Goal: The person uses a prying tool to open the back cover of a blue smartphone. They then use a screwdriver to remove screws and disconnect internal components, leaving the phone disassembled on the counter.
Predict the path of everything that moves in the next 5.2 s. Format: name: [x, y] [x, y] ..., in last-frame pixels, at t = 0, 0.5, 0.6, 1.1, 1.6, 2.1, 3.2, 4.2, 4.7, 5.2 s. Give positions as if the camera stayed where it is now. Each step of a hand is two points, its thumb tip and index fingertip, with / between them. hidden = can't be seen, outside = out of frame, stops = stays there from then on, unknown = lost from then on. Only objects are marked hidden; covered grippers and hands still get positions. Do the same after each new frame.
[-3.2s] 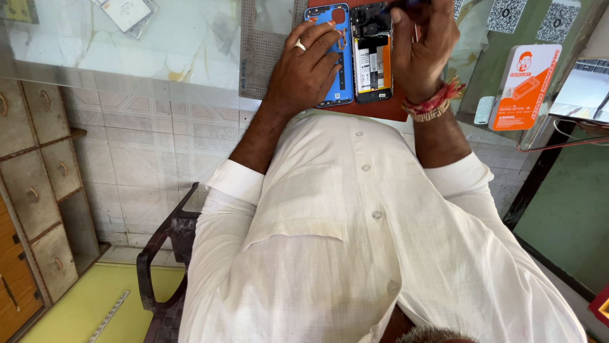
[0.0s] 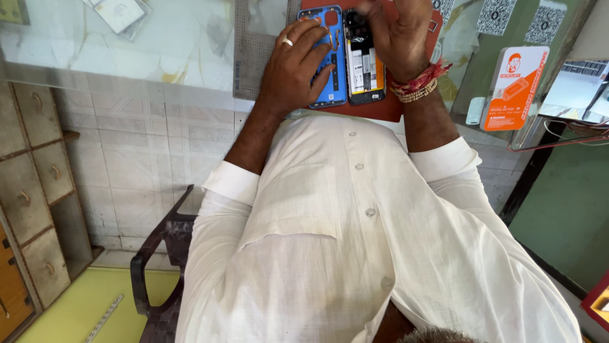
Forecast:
small dark screwdriver: hidden hidden hidden hidden [392, 8] [375, 27] [362, 10] hidden hidden hidden
left hand: [333, 67]/[329, 49] [331, 68]/[328, 50] [331, 69]/[328, 51] [330, 69]/[327, 50] [331, 69]/[328, 52] [330, 68]/[327, 60] [334, 73]/[331, 57] [333, 72]/[331, 57] [332, 71]/[330, 55] [321, 57]/[318, 52]

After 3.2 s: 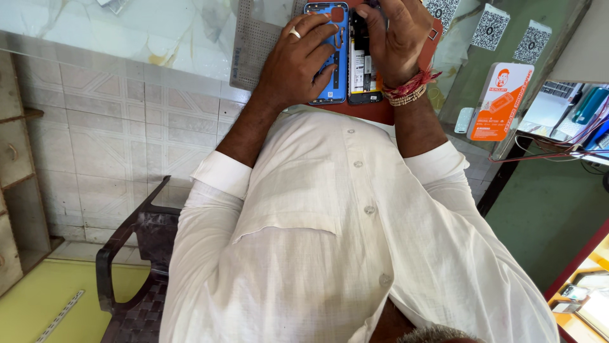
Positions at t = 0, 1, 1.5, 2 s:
left hand: [333, 67]/[333, 50] [332, 66]/[332, 49] [331, 64]/[331, 47] [322, 48]/[320, 42]

